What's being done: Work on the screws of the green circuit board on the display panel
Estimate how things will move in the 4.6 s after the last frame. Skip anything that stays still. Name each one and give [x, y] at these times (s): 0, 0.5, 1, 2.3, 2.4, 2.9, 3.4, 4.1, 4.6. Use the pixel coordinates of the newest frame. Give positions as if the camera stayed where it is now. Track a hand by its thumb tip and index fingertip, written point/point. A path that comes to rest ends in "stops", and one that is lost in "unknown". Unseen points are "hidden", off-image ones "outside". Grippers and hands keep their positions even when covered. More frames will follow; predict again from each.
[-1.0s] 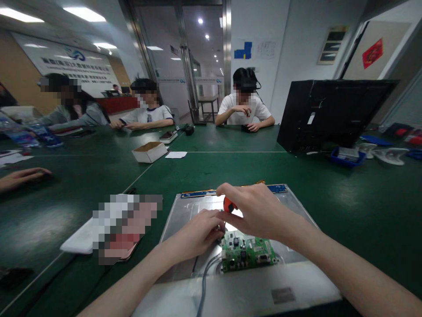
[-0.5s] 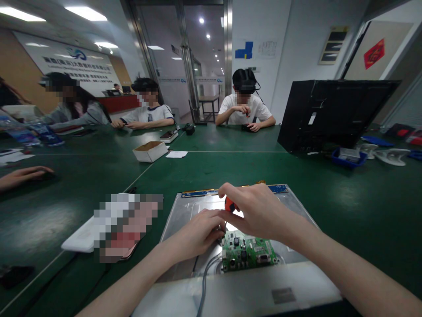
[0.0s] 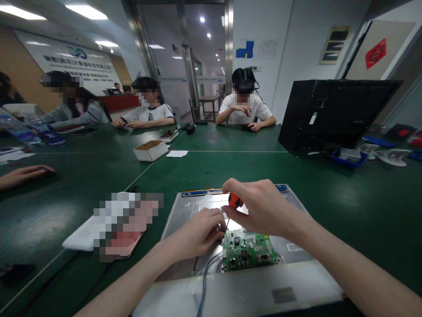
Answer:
right hand: [227, 206]/[224, 197] [224, 209]/[221, 199] [224, 210]/[221, 198] [222, 214]/[220, 201] [224, 212]/[220, 201] stops

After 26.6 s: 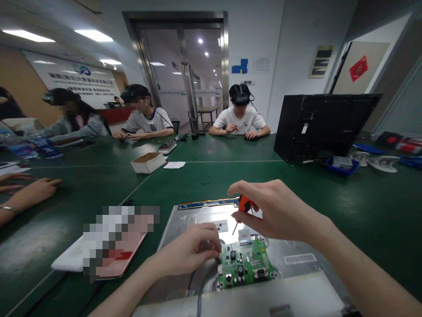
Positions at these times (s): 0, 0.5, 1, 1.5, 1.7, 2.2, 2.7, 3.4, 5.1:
orange and black screwdriver: [243, 208] [239, 214] [233, 232] [223, 255] [221, 256] [220, 259] stops
left hand: [215, 255]/[218, 261] [216, 294]/[223, 295] [225, 294]/[222, 293] [217, 292]/[218, 285] [218, 290]/[216, 287] [218, 289]/[217, 291] [218, 288]/[220, 292] [216, 284]/[224, 285] [214, 281]/[218, 285]
right hand: [235, 213]/[227, 198] [232, 220]/[226, 207] [227, 242]/[215, 225] [216, 267]/[209, 255] [215, 268]/[210, 255] [213, 271]/[213, 260] [212, 272]/[215, 258] [221, 269]/[218, 266] [216, 275]/[217, 264]

